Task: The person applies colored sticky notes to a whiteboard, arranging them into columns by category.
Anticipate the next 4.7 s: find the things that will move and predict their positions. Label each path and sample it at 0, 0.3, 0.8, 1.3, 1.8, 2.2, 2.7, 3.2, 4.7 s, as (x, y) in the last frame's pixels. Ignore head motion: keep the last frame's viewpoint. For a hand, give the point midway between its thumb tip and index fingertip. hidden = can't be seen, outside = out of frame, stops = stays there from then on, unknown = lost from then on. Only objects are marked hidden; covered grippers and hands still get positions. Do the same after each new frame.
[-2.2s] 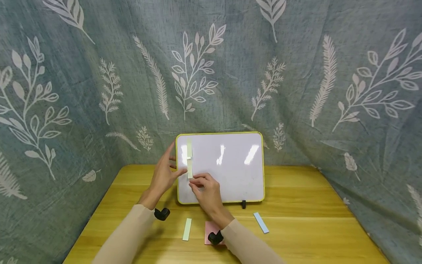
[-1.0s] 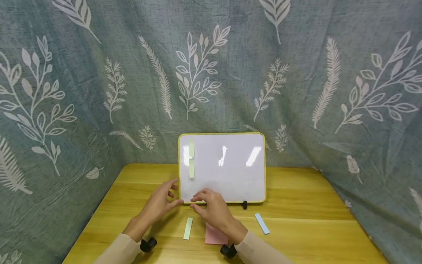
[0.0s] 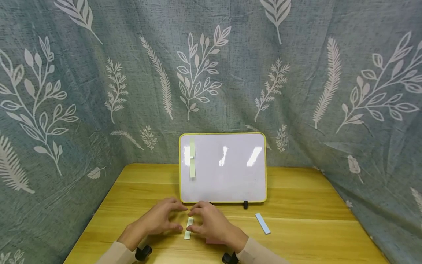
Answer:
left hand: (191, 216) (193, 220) (194, 223) stops
right hand: (193, 219) (193, 225) (193, 229) (194, 229) (194, 230) (193, 231) stops

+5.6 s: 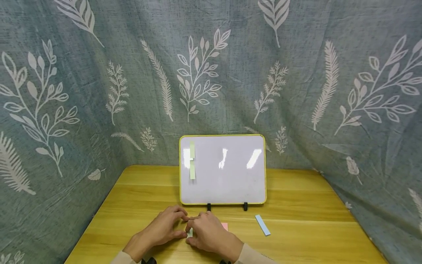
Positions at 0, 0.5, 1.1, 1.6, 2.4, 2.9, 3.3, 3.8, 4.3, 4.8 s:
light green sticky note strip: (191, 232) (189, 230) (191, 224) (191, 219) (194, 211) (196, 202) (200, 198) (200, 195) (199, 190) (201, 185)
right hand: (191, 233) (194, 225) (197, 214) (197, 208) (200, 199) (203, 194) (206, 190) (207, 189) stops

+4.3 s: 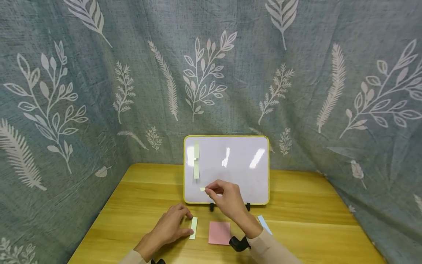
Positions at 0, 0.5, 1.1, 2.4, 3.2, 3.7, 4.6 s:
left hand: (199, 222) (199, 219) (190, 185) (193, 171) stops
right hand: (211, 188) (211, 186) (206, 187) (201, 189) stops

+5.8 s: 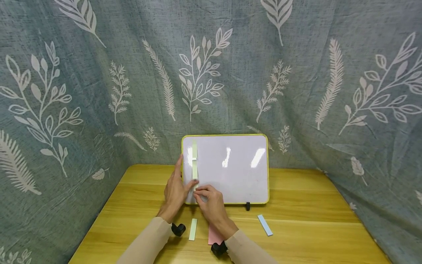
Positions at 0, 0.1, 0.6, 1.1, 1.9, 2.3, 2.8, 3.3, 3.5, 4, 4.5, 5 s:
left hand: (196, 166) (195, 166) (194, 166) (193, 172) (190, 204) (194, 214) (195, 218) (204, 223) (210, 225) (218, 227) (219, 231) (220, 233)
right hand: (200, 191) (199, 191) (199, 192) (201, 195) (203, 216) (200, 223) (203, 224) (214, 226) (217, 228) (219, 231) stops

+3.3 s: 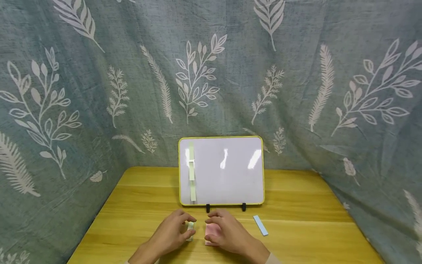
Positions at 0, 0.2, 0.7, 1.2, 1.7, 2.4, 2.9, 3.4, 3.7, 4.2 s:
left hand: (201, 223) (206, 225) (214, 227) (215, 232) stops
right hand: (211, 226) (214, 228) (215, 232) (217, 233) (217, 233) (220, 228) (216, 228) (219, 221) (220, 219) (220, 218)

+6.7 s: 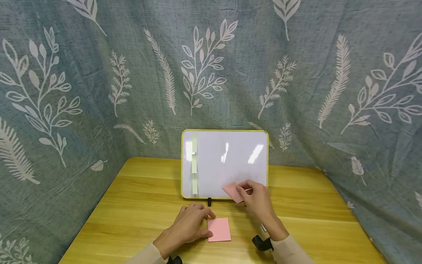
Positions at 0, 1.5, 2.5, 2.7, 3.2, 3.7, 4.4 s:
pink square sticky note: (234, 192) (225, 147) (217, 141) stops
left hand: (219, 224) (209, 174) (206, 133) (208, 132) (211, 131) stops
right hand: (240, 186) (229, 152) (218, 145) stops

